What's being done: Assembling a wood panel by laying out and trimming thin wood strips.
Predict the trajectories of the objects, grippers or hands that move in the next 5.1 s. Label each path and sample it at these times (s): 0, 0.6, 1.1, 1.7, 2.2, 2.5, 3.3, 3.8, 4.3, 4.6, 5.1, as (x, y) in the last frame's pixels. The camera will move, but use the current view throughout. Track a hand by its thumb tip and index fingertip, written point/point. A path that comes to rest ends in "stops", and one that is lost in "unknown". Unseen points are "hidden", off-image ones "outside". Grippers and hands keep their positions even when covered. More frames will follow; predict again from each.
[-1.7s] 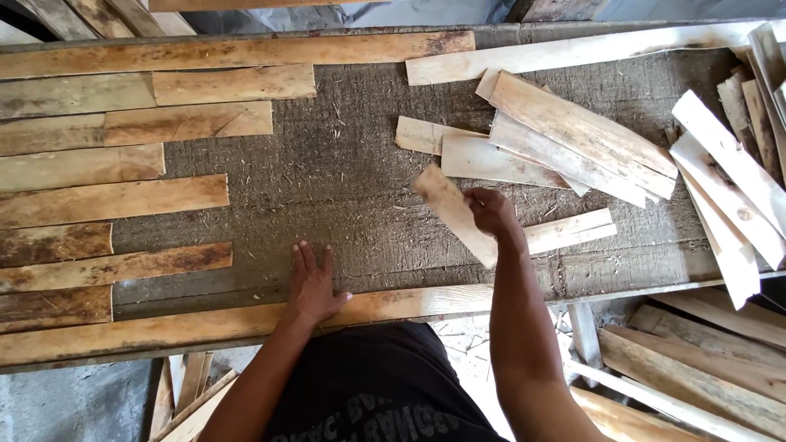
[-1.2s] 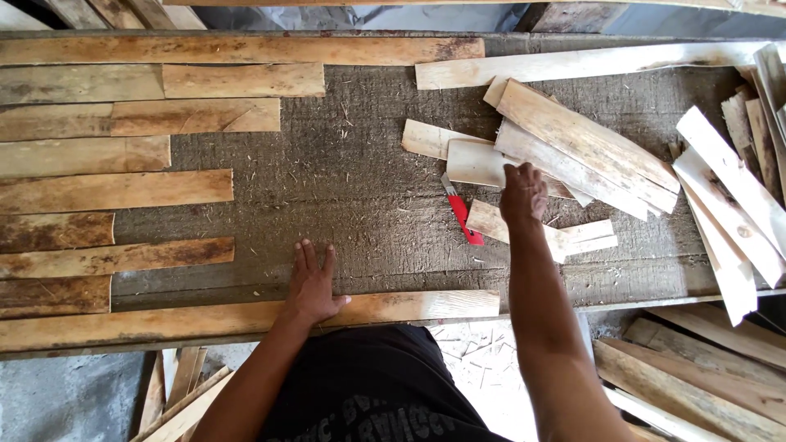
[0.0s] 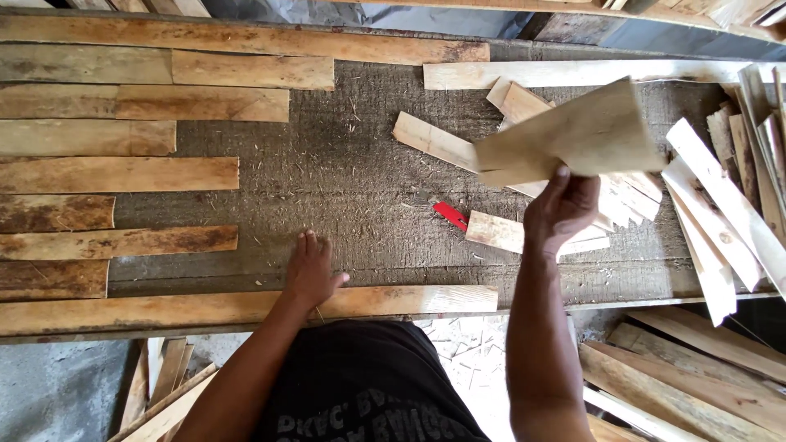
short brown-stained wood strip: (513, 236) (513, 236) (513, 236) (498, 222) (361, 200) (334, 177) (339, 159) stops
wide pale wood strip: (570, 138) (396, 183) (347, 198) (347, 186) stops
left hand: (348, 277)/(329, 233) (354, 245)/(356, 229) (334, 246)/(332, 236) (316, 245)/(321, 239) (370, 235)/(368, 226) (348, 209)/(345, 201) (342, 195)/(339, 193) (342, 197)/(340, 195) (339, 198)/(339, 192) (338, 196)/(337, 192) (339, 191)/(337, 185)
right hand: (560, 163)/(556, 167) (424, 159)/(415, 160) (489, 226)/(479, 201) (506, 248)/(512, 203) (375, 199)/(393, 175) (366, 207)/(377, 185) (367, 198)/(373, 180) (365, 200)/(372, 182) (362, 221)/(372, 195) stops

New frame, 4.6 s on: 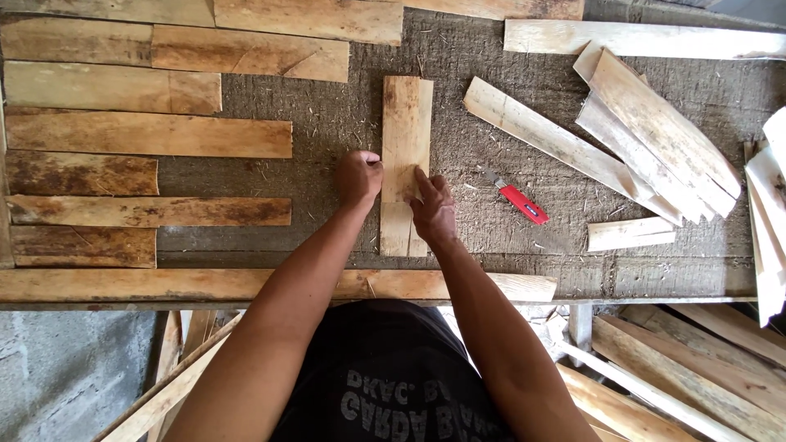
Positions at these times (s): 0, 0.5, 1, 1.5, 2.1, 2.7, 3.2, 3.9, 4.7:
left hand: (379, 165)/(377, 159) (380, 158)/(378, 151) (374, 162)/(378, 153) (379, 158)/(379, 154) (388, 127)/(382, 114) (391, 117)/(379, 107) (393, 117)/(382, 106) (382, 111)/(379, 102) (379, 113)/(366, 97)

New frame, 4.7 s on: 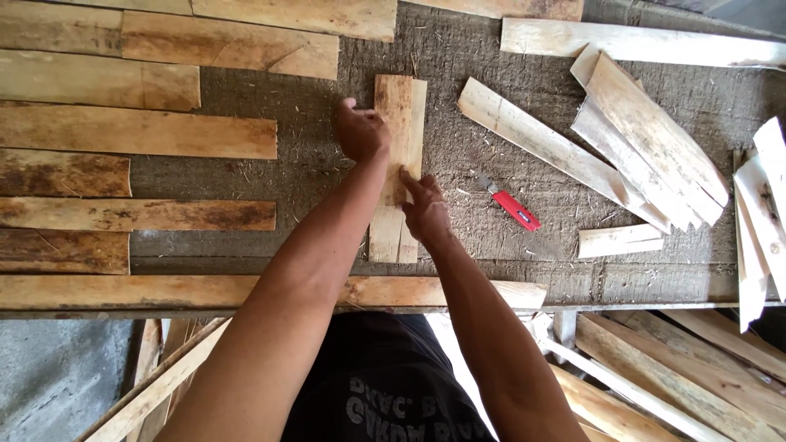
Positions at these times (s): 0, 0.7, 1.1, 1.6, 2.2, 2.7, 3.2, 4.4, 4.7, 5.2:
red utility knife: (513, 207) (513, 207) (513, 207) (504, 203) (450, 148) (419, 106) (417, 104) (417, 117) (415, 121) (414, 134)
left hand: (367, 117)/(353, 100) (361, 106)/(361, 95) (389, 152)/(405, 123) (396, 199)/(397, 128) (400, 208)/(401, 121) (404, 193)/(401, 122) (395, 186)/(400, 125) (398, 202)/(399, 120) (395, 193)/(401, 114) (397, 196)/(401, 114)
right hand: (401, 201)/(400, 171) (405, 197)/(398, 169) (406, 201)/(399, 172) (495, 214)/(505, 193) (450, 167)/(443, 130) (423, 139)/(428, 99) (428, 130)/(423, 95) (428, 132)/(418, 110) (426, 136)/(415, 113) (424, 150)/(414, 126)

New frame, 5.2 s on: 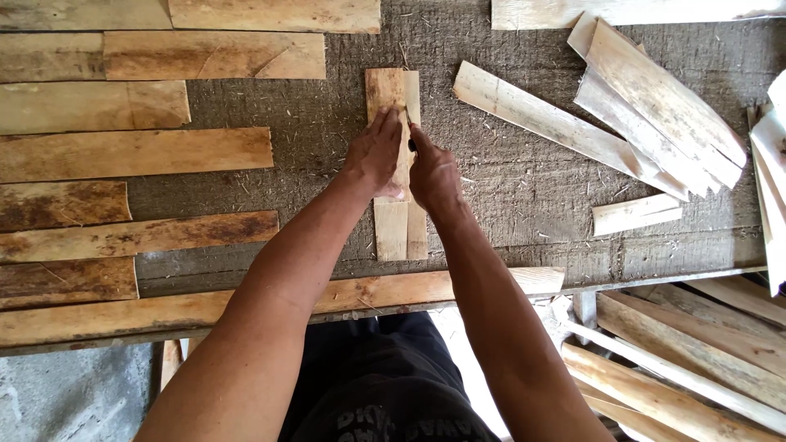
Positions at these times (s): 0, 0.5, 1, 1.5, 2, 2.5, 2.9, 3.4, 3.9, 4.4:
red utility knife: (411, 135) (413, 147) (412, 165) (410, 181) (411, 198) (410, 212) (412, 223) (413, 228) (431, 218) (413, 101)
right hand: (423, 151)/(410, 127) (424, 166)/(414, 139) (424, 180)/(413, 158) (421, 196)/(411, 175) (420, 215)/(413, 189) (420, 229)/(415, 205) (419, 240)/(416, 214) (423, 248)/(418, 217) (445, 232)/(436, 210) (425, 115)/(417, 90)

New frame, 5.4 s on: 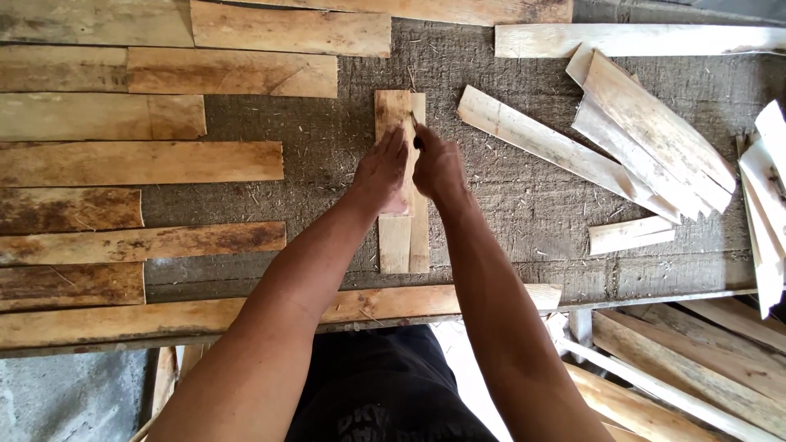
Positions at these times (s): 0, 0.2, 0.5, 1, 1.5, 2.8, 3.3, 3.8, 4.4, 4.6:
short brown-stained wood strip: (393, 152) (394, 152) (393, 155) (390, 155) (391, 155) (408, 151) (461, 169) (430, 168) (419, 184) (420, 184)
wide pale wood strip: (407, 183) (407, 183) (407, 183) (407, 183) (407, 183) (389, 190) (418, 166) (422, 147) (431, 147) (431, 147)
red utility knife: (418, 136) (419, 159) (418, 194) (418, 243) (488, 212) (504, 208) stops
left hand: (405, 215)/(403, 137) (399, 214)/(405, 136) (399, 212)/(406, 133) (407, 214)/(403, 135) (399, 209)/(399, 136) (397, 284)/(388, 241) (414, 259)/(410, 212) (402, 234)/(398, 197) (400, 197)/(410, 185) (403, 201)/(412, 187)
right hand: (429, 149)/(417, 128) (431, 171)/(418, 153) (431, 207)/(421, 184) (430, 262)/(423, 234) (480, 244)/(480, 205) (410, 190)/(417, 199) (463, 207)/(462, 208) (433, 210)/(439, 211) (426, 222)/(436, 217) (413, 240)/(436, 202)

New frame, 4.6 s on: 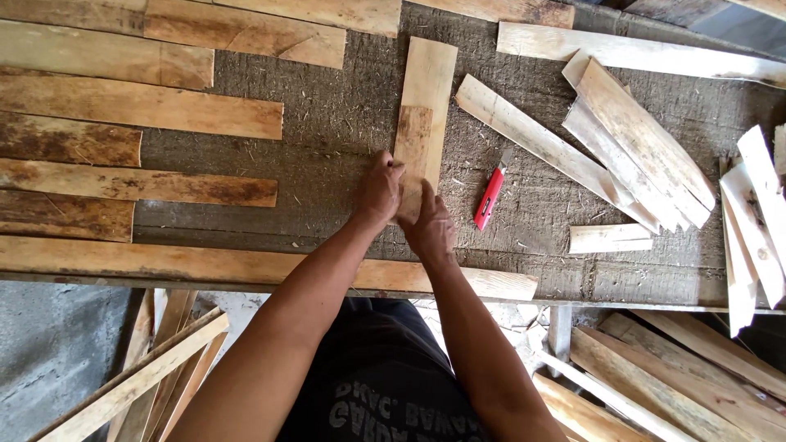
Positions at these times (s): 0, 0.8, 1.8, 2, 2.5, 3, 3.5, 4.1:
left hand: (392, 180)/(402, 167) (393, 176)/(401, 154) (382, 167)/(398, 150) (384, 173)/(397, 150) (382, 168)/(397, 154) (386, 191)/(380, 173) (385, 190)/(371, 173) (383, 190)/(373, 177)

